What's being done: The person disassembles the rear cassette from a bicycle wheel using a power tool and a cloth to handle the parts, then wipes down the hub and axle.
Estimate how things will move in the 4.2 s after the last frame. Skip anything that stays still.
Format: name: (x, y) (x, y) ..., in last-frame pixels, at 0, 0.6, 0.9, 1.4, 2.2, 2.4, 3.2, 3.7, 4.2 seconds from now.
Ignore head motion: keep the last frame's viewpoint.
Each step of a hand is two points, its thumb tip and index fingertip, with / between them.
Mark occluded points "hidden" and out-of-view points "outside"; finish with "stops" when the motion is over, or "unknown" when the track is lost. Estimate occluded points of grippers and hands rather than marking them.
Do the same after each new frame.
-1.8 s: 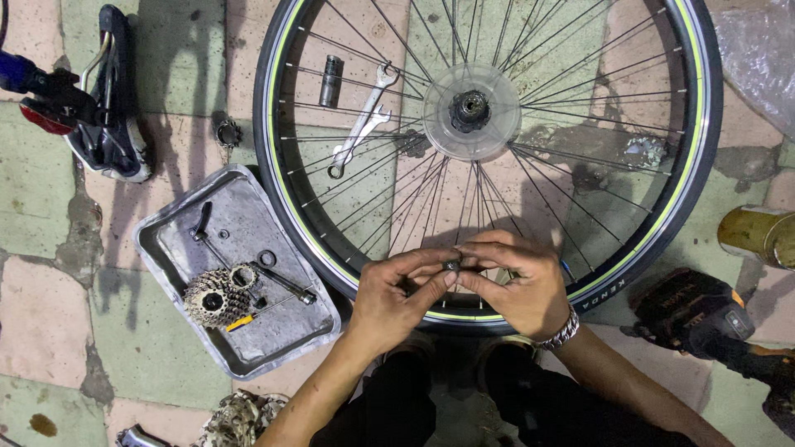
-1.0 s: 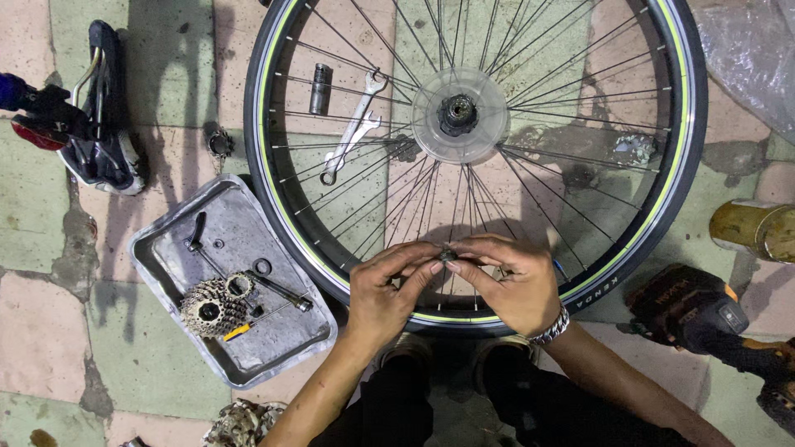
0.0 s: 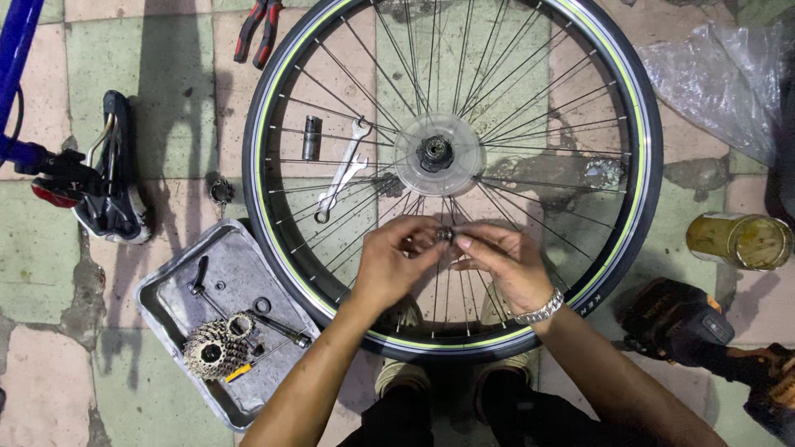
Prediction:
threaded steel axle: (452, 237) (467, 252) hidden hidden hidden hidden hidden hidden (336, 255)
small dark axle cone nut: (445, 233) (422, 240) (320, 298) (289, 320) (300, 302) stops
leopard-print cloth: outside outside outside outside outside (252, 441) (367, 215) (386, 218) (356, 321)
left hand: (441, 249)/(437, 224) (410, 255)/(410, 236) (312, 290)/(305, 282) (294, 325)/(280, 313) (263, 427)/(214, 431) outside/(233, 437) (372, 204)/(362, 193) (383, 224)/(372, 208) (345, 312)/(329, 298)
right hand: (465, 244)/(457, 235) (469, 259)/(470, 231) (385, 291)/(378, 271) (383, 300)/(378, 281) (379, 323)/(363, 292) (344, 365)/(326, 320) (371, 222)/(374, 196) (404, 197)/(408, 188) (319, 281)/(325, 259)

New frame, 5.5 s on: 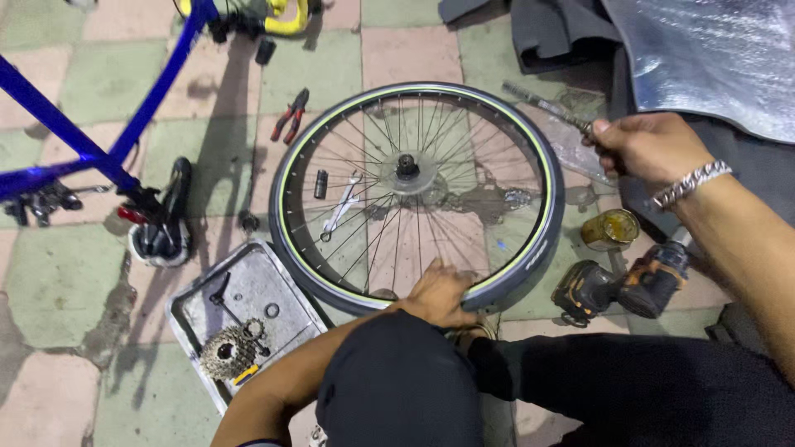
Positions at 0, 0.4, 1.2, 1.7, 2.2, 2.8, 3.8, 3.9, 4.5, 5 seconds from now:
bicycle wheel with green-striped rim: (411, 186) (404, 69) (430, 197) (473, 157) (473, 157) (463, 147) (416, 142) (414, 139) (447, 136) (420, 123)
threaded steel axle: (556, 113) (672, 44) (538, 129) (531, 158) (526, 182) (480, 174) (502, 169) hidden hidden hidden
left hand: (472, 323)/(467, 287) (472, 12)/(453, 19) (470, 46)/(453, 103) (368, 132)/(385, 138) (389, 187)/(385, 179) (400, 189)/(393, 172) (391, 182)/(390, 166) (395, 179)/(395, 163) (396, 170)/(404, 162) (381, 199)/(381, 196)
right hand: (596, 126)/(596, 146) (690, 57)/(669, 80) (575, 149)/(567, 150) (564, 173)/(556, 171) (546, 182)/(537, 179) (493, 169)/(485, 177) (507, 169)/(502, 176) (512, 169)/(506, 172) (546, 163)/(535, 160) (518, 153)/(511, 156)

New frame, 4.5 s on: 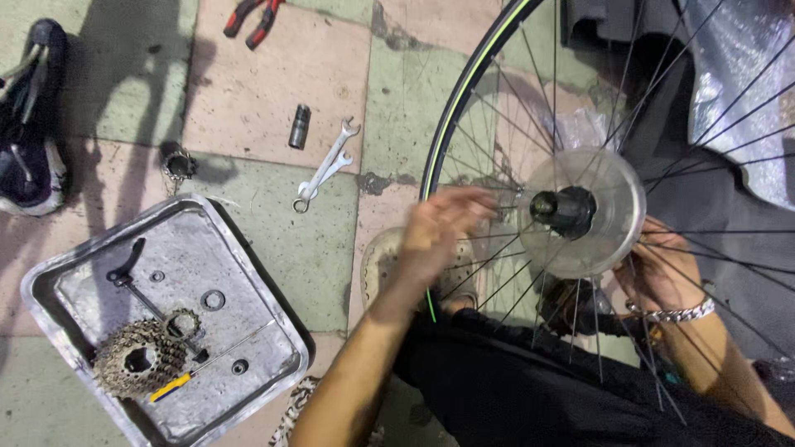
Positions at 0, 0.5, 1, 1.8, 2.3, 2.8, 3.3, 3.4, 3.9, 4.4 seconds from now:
bicycle wheel with green-striped rim: (588, 214) (590, 211) (625, 221) (599, 228) (598, 237) (598, 233) (596, 217) (604, 209) (641, 175) (594, 181)
left hand: (477, 220)/(483, 205) (408, 217)/(406, 211) (436, 205)/(438, 192) (442, 204)/(450, 203) (438, 206)/(435, 203) (430, 207)/(423, 206) (457, 197)/(465, 183) (487, 193)/(490, 179) (506, 171)/(503, 167) (519, 167)/(515, 163)
right hand: (642, 236)/(623, 223) (613, 215)/(600, 213) (626, 243)/(610, 235) (614, 266)/(608, 251) (605, 279)/(600, 269) (605, 277)/(600, 262) (606, 264)/(600, 265) (607, 253)/(599, 256) (618, 197)/(592, 197) (599, 209)/(587, 209)

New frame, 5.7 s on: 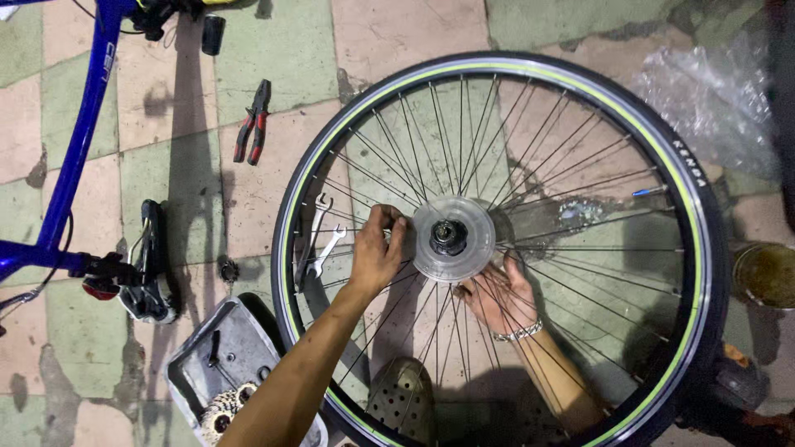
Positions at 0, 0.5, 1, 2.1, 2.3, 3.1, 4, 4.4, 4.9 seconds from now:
bicycle wheel with green-striped rim: (457, 241) (457, 237) (473, 233) (431, 244) (430, 247) (446, 246) (446, 246) (446, 246) (421, 235)
threaded steel axle: hidden hidden hidden (589, 376) outside (577, 330) (553, 302) (569, 307) (685, 371)
left hand: (401, 217)/(395, 216) (402, 214)/(396, 211) (391, 206)/(393, 202) (361, 205)/(364, 202) (371, 210)/(371, 208) (427, 243)/(426, 227) (432, 236)/(443, 224) (456, 262)/(465, 226) (510, 281)/(501, 256)
right hand: (509, 254)/(465, 253) (518, 255)/(470, 250) (556, 242)/(519, 240) (572, 293)/(534, 314) (578, 305)/(542, 320) (611, 337)/(590, 348) (588, 307)/(570, 323) (602, 313)/(585, 328) (749, 385)/(694, 388)

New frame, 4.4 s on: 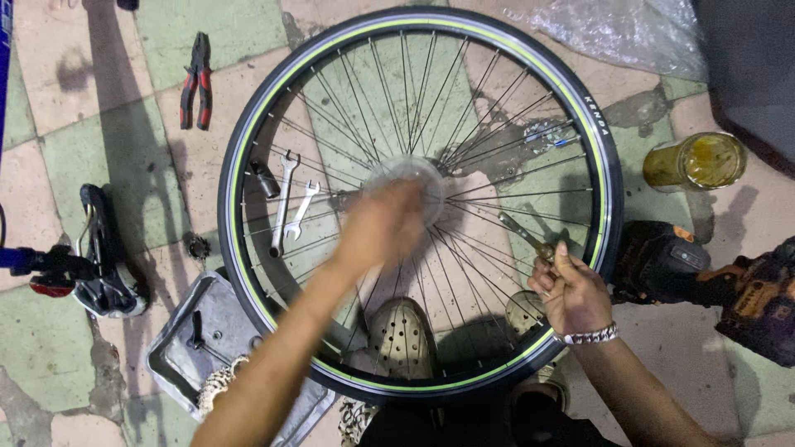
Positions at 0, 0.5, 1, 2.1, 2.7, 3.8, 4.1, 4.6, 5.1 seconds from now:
bicycle wheel with green-striped rim: (410, 196) (382, 192) outside (452, 215) (410, 247) stops
threaded steel axle: (534, 242) (646, 290) hidden (592, 168) (550, 152) (503, 217) (489, 230) (464, 254) (437, 281)
small dark axle cone nut: (292, 398) (292, 398) (292, 398) (292, 398) (292, 398) (292, 398) (291, 384) (289, 365) (251, 370)
left hand: (420, 212)/(424, 174) (475, 224)/(464, 201) unknown
right hand: (564, 243)/(550, 260) (694, 280)/(648, 292) unknown

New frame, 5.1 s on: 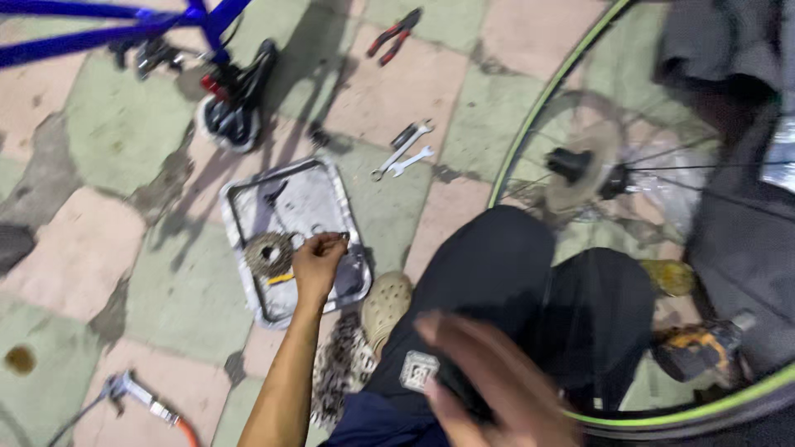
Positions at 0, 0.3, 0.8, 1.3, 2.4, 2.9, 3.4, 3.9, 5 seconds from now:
threaded steel axle: (627, 187) (627, 187) (631, 199) (635, 203) (627, 207) (623, 207) (624, 206) (615, 206) (617, 203)
small dark axle cone nut: (343, 237) (499, 162) (541, 164) (555, 173) (545, 176) stops
left hand: (347, 243)/(342, 237) (490, 174)/(485, 164) (531, 177)/(528, 166) (541, 174)/(540, 160) (534, 170)/(531, 171) (533, 182)/(534, 168) stops
right hand: (434, 378)/(437, 326) (635, 278)/(646, 244) (638, 219)/(646, 195) (646, 213)/(646, 198) (629, 217)/(631, 202) (635, 203)/(625, 224) (636, 210)/(623, 220) (630, 209)/(617, 216) (632, 209)/(617, 209)

